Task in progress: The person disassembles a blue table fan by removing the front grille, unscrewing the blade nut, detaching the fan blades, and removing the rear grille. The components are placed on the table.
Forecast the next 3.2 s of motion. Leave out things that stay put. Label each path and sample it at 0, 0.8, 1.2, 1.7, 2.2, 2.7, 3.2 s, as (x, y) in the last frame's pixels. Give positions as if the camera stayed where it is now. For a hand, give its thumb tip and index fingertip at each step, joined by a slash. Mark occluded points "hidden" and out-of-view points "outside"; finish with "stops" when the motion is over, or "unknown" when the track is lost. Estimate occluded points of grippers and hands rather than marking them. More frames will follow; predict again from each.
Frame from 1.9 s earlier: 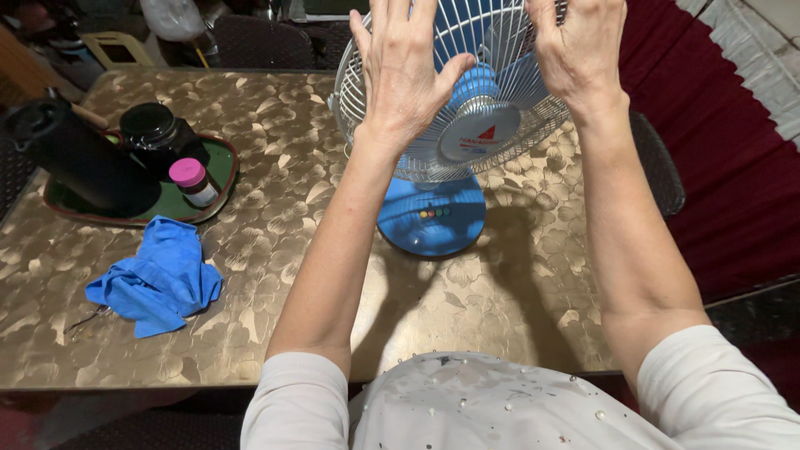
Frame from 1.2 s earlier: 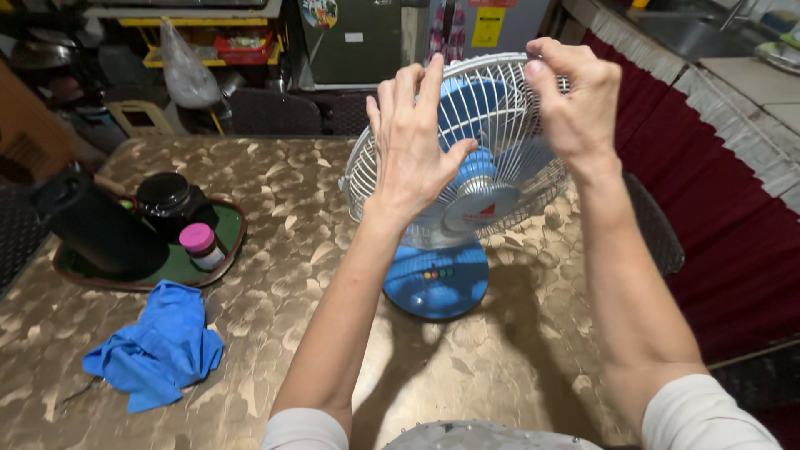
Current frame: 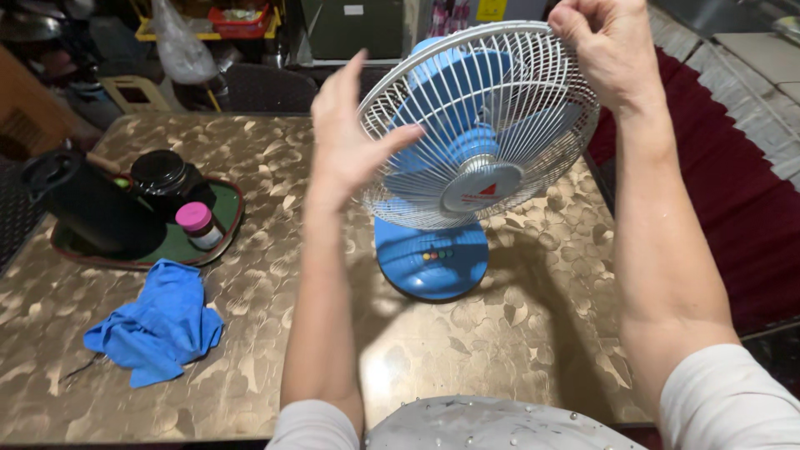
white wire front fan grille: (478, 135) (468, 140) (466, 138) (466, 141) (462, 139) (482, 135) (487, 143)
left hand: (417, 135)/(365, 63) (332, 145)/(335, 157) (342, 139)/(335, 138) (354, 107)/(333, 71) (537, 107)/(526, 26) (551, 104)/(513, 30) (573, 111)/(494, 27)
right hand: (552, 16)/(552, 29) (416, 101)/(430, 33) (416, 124)/(424, 36) (432, 113)/(450, 47) (585, 60)/(578, 60) (605, 129)/(577, 142) (599, 134)/(586, 145)

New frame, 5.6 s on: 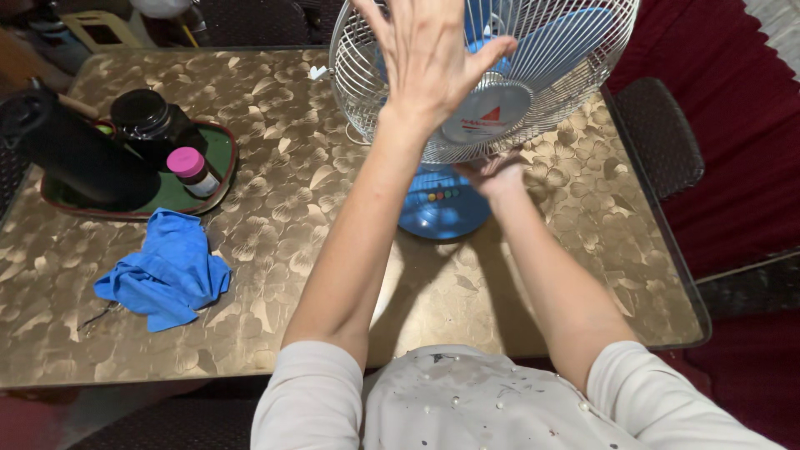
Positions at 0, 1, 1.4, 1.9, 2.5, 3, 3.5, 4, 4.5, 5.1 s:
white wire front fan grille: (485, 69) (491, 71) (495, 69) (493, 69) (498, 73) (496, 58) (482, 55) (478, 52) (481, 55) (475, 61)
left hand: (509, 45)/outside (436, 148)/(351, 126) (435, 145)/(363, 127) (430, 145)/(364, 128) (429, 150)/(362, 129) (431, 149)/(350, 131) (404, 101)/(327, 88) (398, 99)/(322, 88) (390, 77)/(331, 75) (370, 62)/(329, 55)
right hand: (512, 135)/(475, 118) (464, 133)/(443, 120) (460, 148)/(448, 126) (442, 160)/(441, 132) (452, 155)/(441, 155) (645, 55)/(613, 86) (635, 47)/(594, 43) (630, 44)/(594, 41) outside outside

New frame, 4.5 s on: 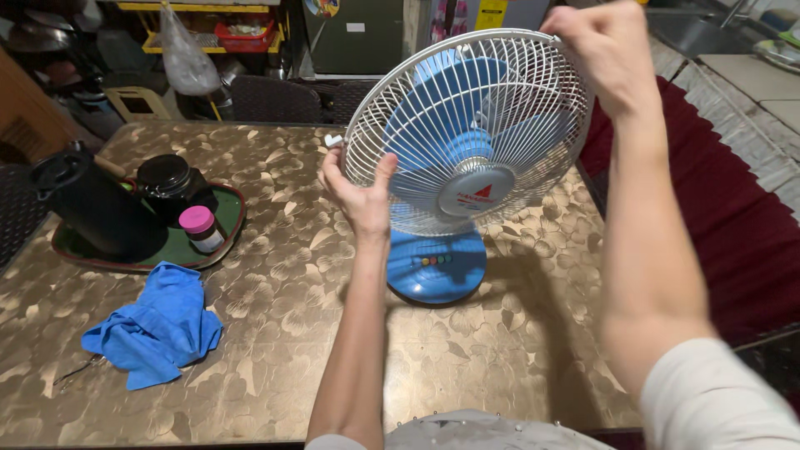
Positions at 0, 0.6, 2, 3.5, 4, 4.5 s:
white wire front fan grille: (469, 141) (464, 145) (472, 143) (552, 281) (545, 281) (550, 291)
left hand: (391, 155)/(341, 150) (375, 142)/(341, 135) (371, 142)/(340, 137) (469, 278)/(448, 263) (475, 280)/(447, 250) (486, 285)/(463, 257)
right hand: (572, 23)/(560, 29) (555, 43)/(551, 43) (577, 167)/(569, 171) (657, 274)/(650, 269) (644, 309)/(664, 272) (545, 359)/(521, 326)

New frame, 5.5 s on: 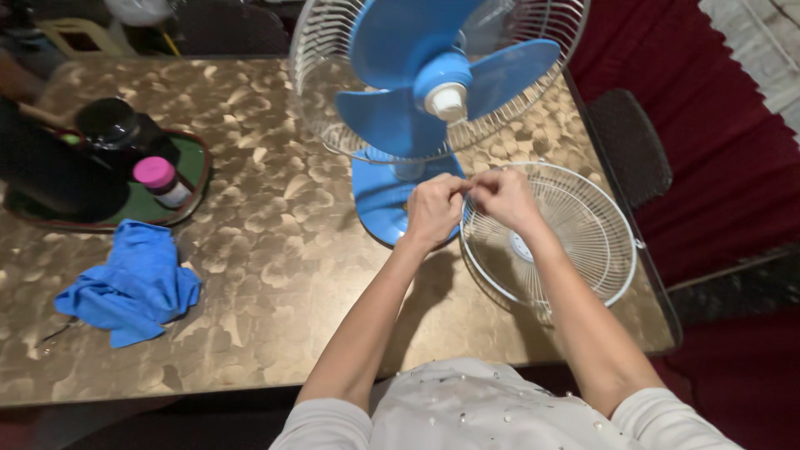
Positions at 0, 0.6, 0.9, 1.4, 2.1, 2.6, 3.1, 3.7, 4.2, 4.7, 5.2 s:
white blade nut: (446, 101) (435, 94) (440, 87) (443, 91) (437, 87) (435, 88) (428, 84) (433, 86) (436, 88) (440, 91) (441, 93)
blue three-blade fan propeller: (441, 80) (431, 71) (443, 67) (441, 68) (442, 68) (441, 70) (438, 67) (437, 66) stops
left hand: (456, 192)/(467, 186) (359, 35)/outside (384, 45)/(381, 49) (385, 49)/(389, 68) (390, 46)/(393, 65) stops
right hand: (473, 190)/(470, 185) (424, 94)/(445, 111) (423, 85)/(449, 97) (452, 77)/(439, 111) (427, 83)/(439, 106) (432, 88)/(446, 89) (417, 98)/(441, 89) (420, 85)/(439, 86) (438, 89)/(459, 88) (464, 83)/(457, 90) (465, 90)/(444, 107)

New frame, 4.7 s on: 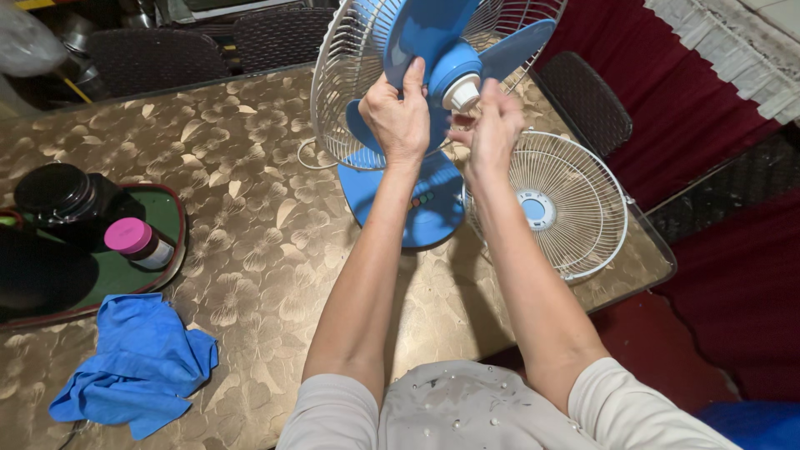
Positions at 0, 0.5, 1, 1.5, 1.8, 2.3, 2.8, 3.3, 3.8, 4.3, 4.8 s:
white blade nut: (462, 94) (462, 96) (465, 95) (467, 92) (471, 98) (433, 191) (412, 238) (396, 272) (418, 266) (425, 275) (433, 274)
left hand: (418, 58)/(419, 80) (418, 58)/(418, 77) (421, 60)/(421, 79) (421, 57)/(421, 74) (420, 59)/(421, 79) (420, 55)/(420, 71) (395, 135)/(396, 109) (381, 203)/(391, 193) (409, 250)/(407, 245) (410, 251)/(412, 250) (393, 141)/(381, 106)
right hand: (493, 83)/(481, 90) (492, 89)/(470, 109) (482, 88)/(473, 96) (458, 103)/(481, 90) (486, 94)/(469, 101) (443, 188)/(436, 190) (385, 284)/(374, 261) (404, 285)/(402, 270) (422, 272)/(426, 258) (436, 272)/(429, 260) (481, 107)/(512, 78)

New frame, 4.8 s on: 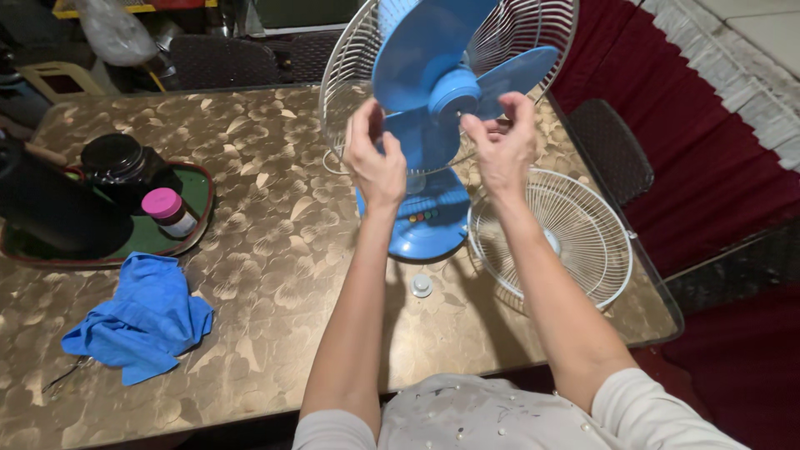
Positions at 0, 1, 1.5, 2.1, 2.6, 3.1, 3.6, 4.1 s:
blue three-blade fan propeller: (454, 95) (462, 85) (466, 84) (467, 89) (460, 88) (483, 73) (487, 68) (498, 77)
blue table fan body with rear grille: (418, 171) (408, 140) (390, 115) (403, 133) (399, 135) (410, 118) (420, 95) (419, 94)
left hand: (383, 136)/(376, 105) (404, 90)/(415, 45) (360, 56)/(333, 5) (346, 77)/(350, 39) (340, 71)/(340, 31) (393, 63)/(399, 66) outside (458, 27)/(469, 9)
right hand: (466, 118)/(500, 99) (445, 83)/(483, 81) (450, 85)/(467, 95) (445, 90)/(476, 81) (434, 103)/(479, 74) (465, 102)/(498, 43) (467, 93)/(507, 36) (478, 82)/(503, 56)

